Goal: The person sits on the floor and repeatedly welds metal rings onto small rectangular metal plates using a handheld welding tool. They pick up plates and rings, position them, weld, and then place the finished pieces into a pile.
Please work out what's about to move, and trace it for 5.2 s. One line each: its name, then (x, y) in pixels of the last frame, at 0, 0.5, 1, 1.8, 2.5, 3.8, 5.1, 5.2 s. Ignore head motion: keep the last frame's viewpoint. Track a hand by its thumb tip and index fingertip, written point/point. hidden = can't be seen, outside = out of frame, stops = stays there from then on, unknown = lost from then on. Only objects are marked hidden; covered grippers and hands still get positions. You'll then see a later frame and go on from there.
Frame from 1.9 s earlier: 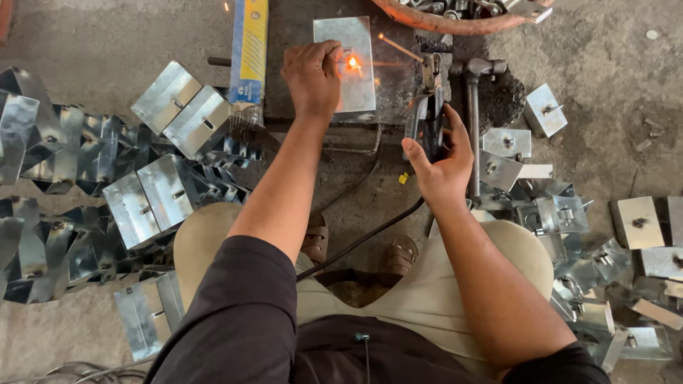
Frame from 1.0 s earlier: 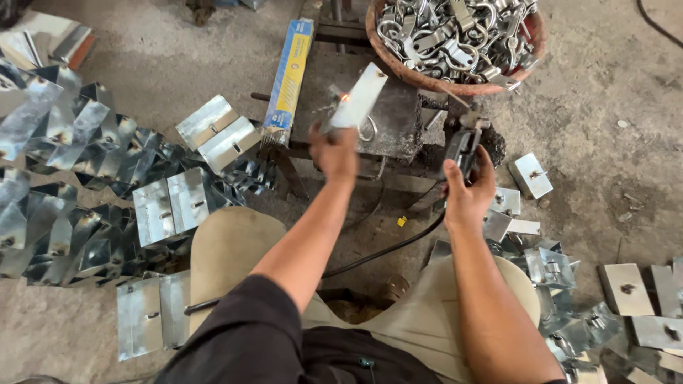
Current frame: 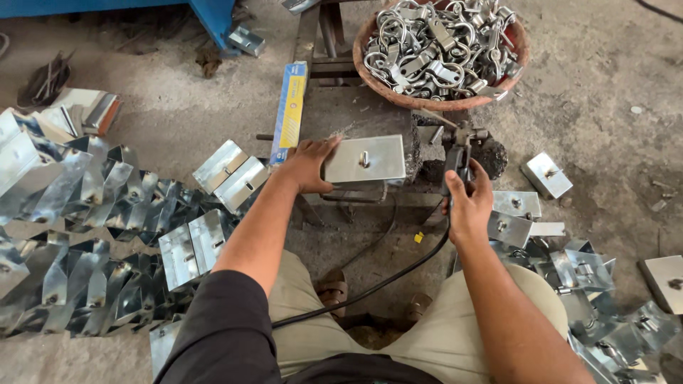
black welding electrode holder: (457, 165) (423, 184) (418, 188) (418, 185) (418, 185) (341, 200) (346, 195) (347, 196)
metal plate with ring attached: (365, 159) (363, 155) (366, 149) (366, 145) (367, 145) (360, 153) stops
left hand: (332, 188)/(331, 135) (323, 187)/(324, 134) (328, 181)/(327, 130) (331, 176)/(327, 126) (332, 176)/(329, 124) (381, 297)/(392, 268) (394, 285)/(395, 263) (395, 284)/(392, 261)
right hand: (450, 173)/(466, 160) (408, 204)/(434, 173) (402, 206)/(430, 173) (403, 203)/(425, 175) (405, 201)/(427, 172) (346, 227)/(346, 206) (351, 218)/(351, 198) (352, 219)/(352, 198)

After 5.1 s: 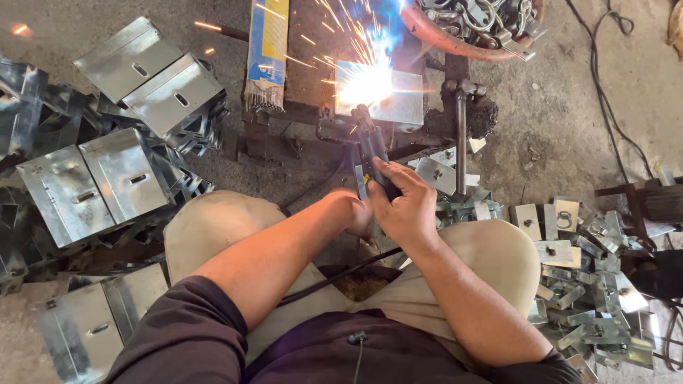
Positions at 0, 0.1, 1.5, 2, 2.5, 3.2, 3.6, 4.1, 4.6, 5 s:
black welding electrode holder: (369, 153) (369, 153) (620, 187) (532, 278) (538, 287) stops
metal plate with ring attached: (379, 96) (379, 96) (379, 96) (336, 72) (422, 175) (502, 269) (502, 269) hidden hidden hidden
slotted rectangular metal plate: (139, 299) (139, 299) hidden hidden hidden hidden hidden hidden (100, 268) (166, 243)
left hand: (371, 248)/(361, 221) (371, 247)/(358, 219) (364, 191)/(359, 160) (308, 114)/(319, 33) unknown
right hand: (372, 183)/(377, 158) (373, 184)/(377, 158) (604, 198)/(561, 177) (486, 260)/(470, 260) (471, 268)/(457, 280) (454, 278)/(448, 292) (526, 270)/(513, 279) (507, 154)/(507, 162) unknown

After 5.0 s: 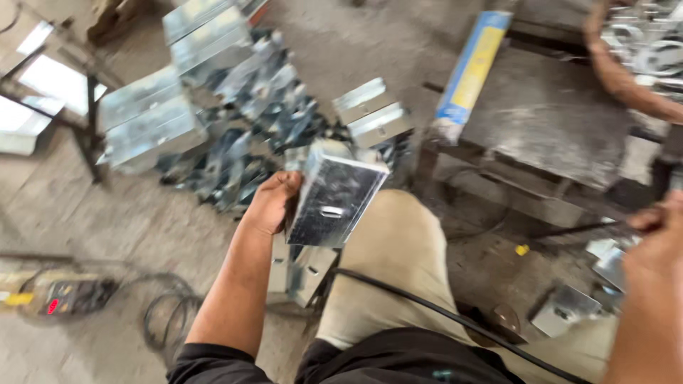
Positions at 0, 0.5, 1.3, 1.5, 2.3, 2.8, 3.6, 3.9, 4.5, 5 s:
slotted rectangular metal plate: (334, 201) (481, 174) (519, 166) (519, 166) (519, 166) (519, 166) (519, 166) (519, 166) (516, 177) (534, 136)
metal ring with hinge tab: hidden hidden outside (678, 97) (524, 149) (512, 152) (510, 152) (504, 160) (513, 164) (530, 133)
ball-peen hammer: (659, 190) (659, 190) (659, 190) (659, 190) (644, 198) (645, 203) (555, 211) outside (587, 200) (630, 212)
left hand: (298, 175)/(309, 188) (449, 147)/(448, 161) outside/(673, 108) (682, 132)/(664, 105) (541, 134)/(533, 127) (522, 135)/(521, 129) (525, 138)/(517, 133) (505, 144)/(509, 131) (511, 143)/(510, 131) (507, 187)/(507, 171)
right hand: (645, 197)/(642, 208) (641, 205)/(629, 219) (591, 202)/(585, 208) (594, 206)/(589, 209) (616, 220)/(649, 217) (617, 236)/(643, 226) (557, 258)/(567, 244) outside (584, 242)/(597, 237) (613, 254)/(629, 235)

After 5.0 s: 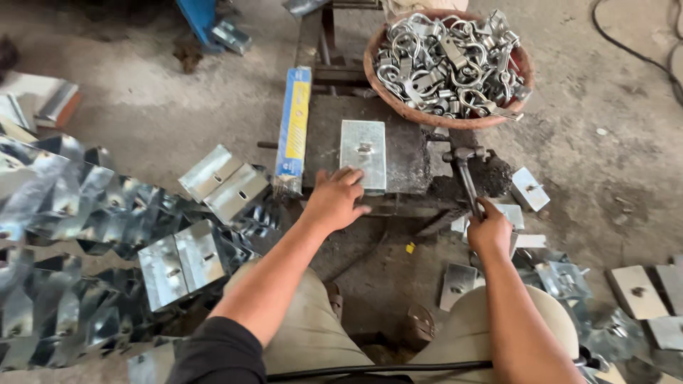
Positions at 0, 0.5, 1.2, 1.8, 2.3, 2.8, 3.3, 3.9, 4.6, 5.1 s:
black welding electrode holder: hidden hidden (609, 296) (444, 175) (424, 187) (415, 190) (414, 189) (412, 191) (440, 178) (448, 180)
left hand: (366, 200)/(361, 186) (358, 141)/(363, 137) (354, 142)/(355, 136) (353, 142)/(355, 137) (354, 141)/(355, 137) (354, 139)/(355, 135) (352, 137)/(355, 132) (349, 138)/(356, 133) (349, 136)/(342, 127) (383, 187)/(335, 161)
right hand: (473, 217)/(478, 197) (544, 234)/(557, 225) (600, 290)/(608, 284) (455, 189)/(452, 176) (408, 207)/(428, 186) (397, 210)/(421, 188) (396, 210)/(420, 184) (394, 212)/(419, 185) (428, 196)/(440, 182) (445, 195)/(445, 176)

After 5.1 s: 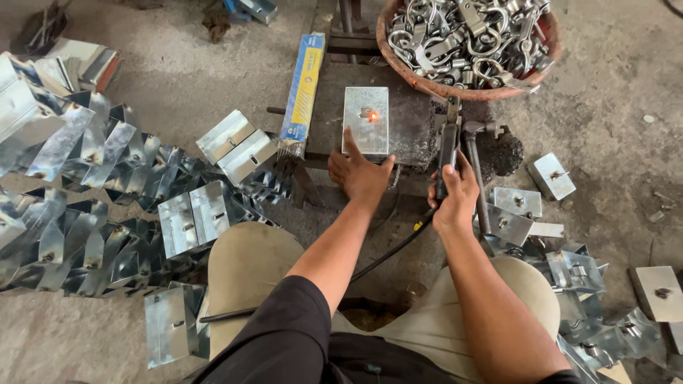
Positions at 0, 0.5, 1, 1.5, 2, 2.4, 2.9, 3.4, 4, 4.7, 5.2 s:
black welding electrode holder: (448, 147) (486, 158) (471, 156) (451, 161) (446, 165) (444, 164) (439, 164) (445, 159) (317, 162) (309, 166) (311, 167)
slotted rectangular metal plate: (366, 121) (373, 119) (380, 134) (379, 130) (380, 128) (382, 128) (382, 128) (386, 135) stops
metal ring with hinge tab: (367, 115) (375, 101) (383, 130) (385, 127) hidden hidden hidden hidden (376, 134) hidden hidden
left hand: (391, 160)/(344, 130) (336, 156)/(386, 156) (343, 163)/(340, 108) (336, 161)/(338, 108) (339, 159)/(341, 107) (341, 159)/(342, 106) (342, 157)/(342, 105) (371, 174)/(365, 130) (401, 278)/(415, 258) (410, 279)/(414, 253) (410, 276)/(408, 255)
right hand: (449, 166)/(455, 149) (483, 174)/(468, 159) (444, 175)/(463, 152) (415, 184)/(442, 158) (416, 186)/(436, 162) (415, 185)/(436, 162) (415, 185)/(433, 163) (449, 170)/(449, 156) (382, 203)/(382, 185) stops

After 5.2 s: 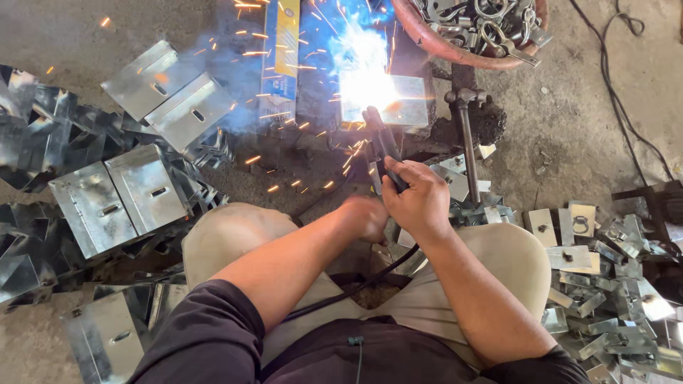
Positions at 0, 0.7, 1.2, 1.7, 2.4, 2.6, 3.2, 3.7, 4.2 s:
black welding electrode holder: (382, 150) (462, 137) (601, 249) (519, 266) (514, 247) (514, 247) (514, 247) hidden hidden
slotted rectangular metal plate: (384, 101) (384, 101) (379, 91) (472, 190) (655, 383) outside outside hidden hidden
left hand: (384, 247)/(376, 225) (385, 213)/(389, 186) (336, 130)/(343, 45) unknown
right hand: (387, 176)/(391, 157) (445, 162)/(461, 134) (591, 248)/(557, 232) (466, 256)/(450, 262) (444, 267)/(439, 272) (439, 269)/(435, 275) (475, 255)/(472, 253) (501, 140)/(498, 146) (448, 109)/(446, 120)

